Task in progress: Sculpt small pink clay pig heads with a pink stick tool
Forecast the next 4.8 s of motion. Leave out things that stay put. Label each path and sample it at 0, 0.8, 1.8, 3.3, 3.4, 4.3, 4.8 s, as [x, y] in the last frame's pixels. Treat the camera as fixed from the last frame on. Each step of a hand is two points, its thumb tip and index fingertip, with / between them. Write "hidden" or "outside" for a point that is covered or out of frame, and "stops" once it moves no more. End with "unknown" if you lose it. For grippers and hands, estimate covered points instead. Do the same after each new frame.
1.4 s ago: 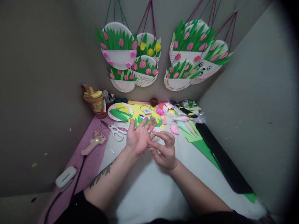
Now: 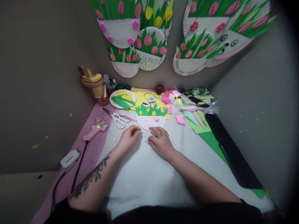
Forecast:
left hand: [140, 132]/[141, 131] [144, 143]/[145, 142] [140, 140]/[144, 140] [140, 128]/[146, 133] [139, 127]/[150, 132] [130, 125]/[149, 127] [130, 125]/[149, 126]
right hand: [149, 141]/[149, 141] [151, 140]/[149, 141] [150, 140]/[147, 140] [150, 140]/[146, 140] [149, 141]/[145, 141] [142, 155]/[139, 143] [142, 157]/[138, 144]

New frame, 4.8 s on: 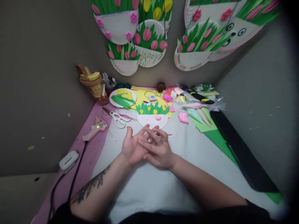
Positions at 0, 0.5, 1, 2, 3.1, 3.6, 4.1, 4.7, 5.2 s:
left hand: [129, 124]/[150, 124] [129, 124]/[149, 124] [129, 124]/[149, 123] [128, 124]/[147, 121] [121, 125]/[139, 119] [120, 124]/[137, 119] stops
right hand: [142, 158]/[139, 144] [142, 157]/[138, 144] [143, 159]/[139, 144] [144, 162]/[140, 147] [137, 167]/[136, 145] stops

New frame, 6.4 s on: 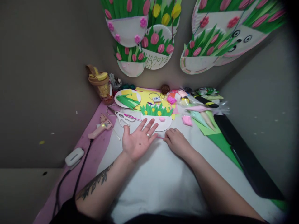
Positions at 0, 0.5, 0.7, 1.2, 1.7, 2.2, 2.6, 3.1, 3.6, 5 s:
pink stick tool: [162, 138] [161, 141] [159, 143] [160, 143] [155, 142] [154, 142] [152, 143] [161, 133] [175, 117] [179, 116]
tiny black clay ball: [140, 144] [143, 147] [143, 147] [145, 146] [144, 146] [143, 145] [141, 146] [152, 135] [165, 117] hidden
left hand: [125, 123]/[146, 117] [130, 125]/[150, 120] [130, 125]/[149, 120] [129, 124]/[148, 120] [129, 126]/[144, 121] [130, 126]/[144, 122] [130, 127]/[144, 124] [129, 125]/[141, 122] [126, 123]/[136, 121] [157, 119]/[158, 120]
right hand: [165, 136]/[167, 139] [158, 141]/[162, 140] [156, 143]/[159, 142] [157, 143]/[160, 143] [154, 141]/[156, 142] [153, 141]/[156, 142] [151, 142]/[154, 143] [162, 132]/[164, 133] [174, 116]/[177, 117] [181, 114]/[181, 116]

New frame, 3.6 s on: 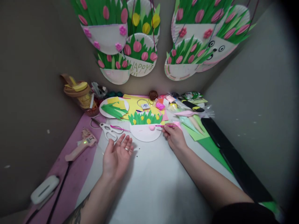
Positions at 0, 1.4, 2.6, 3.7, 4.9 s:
left hand: [113, 138]/[124, 135] [146, 131]/[147, 131] [149, 122]/[149, 125] [153, 124]/[151, 127] [149, 126]/[150, 127]
right hand: [163, 126]/[166, 126] [170, 123]/[171, 124] stops

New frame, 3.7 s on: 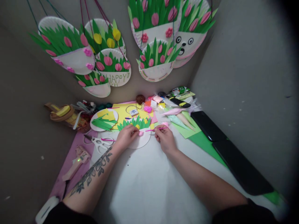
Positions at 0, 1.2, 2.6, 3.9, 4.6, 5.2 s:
pink stick tool: [155, 130] [154, 130] [143, 130] [141, 132] [142, 131] hidden
left hand: [139, 132]/[139, 134] [136, 134]/[138, 134] [116, 128]/[125, 131] [117, 129]/[125, 129] [119, 128]/[125, 129] [109, 122]/[111, 124]
right hand: [155, 128]/[157, 129] [154, 129]/[156, 129] [144, 130]/[141, 132] [141, 133]/[138, 134] [144, 131]/[141, 132] [142, 136]/[141, 131]

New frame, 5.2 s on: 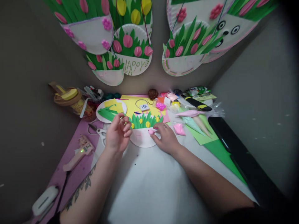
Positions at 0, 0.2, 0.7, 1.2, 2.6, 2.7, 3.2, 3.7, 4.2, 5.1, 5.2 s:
left hand: [122, 115]/[124, 117] [118, 116]/[123, 117] [117, 114]/[119, 117] [148, 132]/[149, 131] [147, 132]/[148, 134] [147, 132]/[148, 134] [147, 132]/[148, 134] [146, 131]/[147, 133] [144, 129]/[145, 131] [149, 130]/[148, 132] [151, 132]/[150, 134]

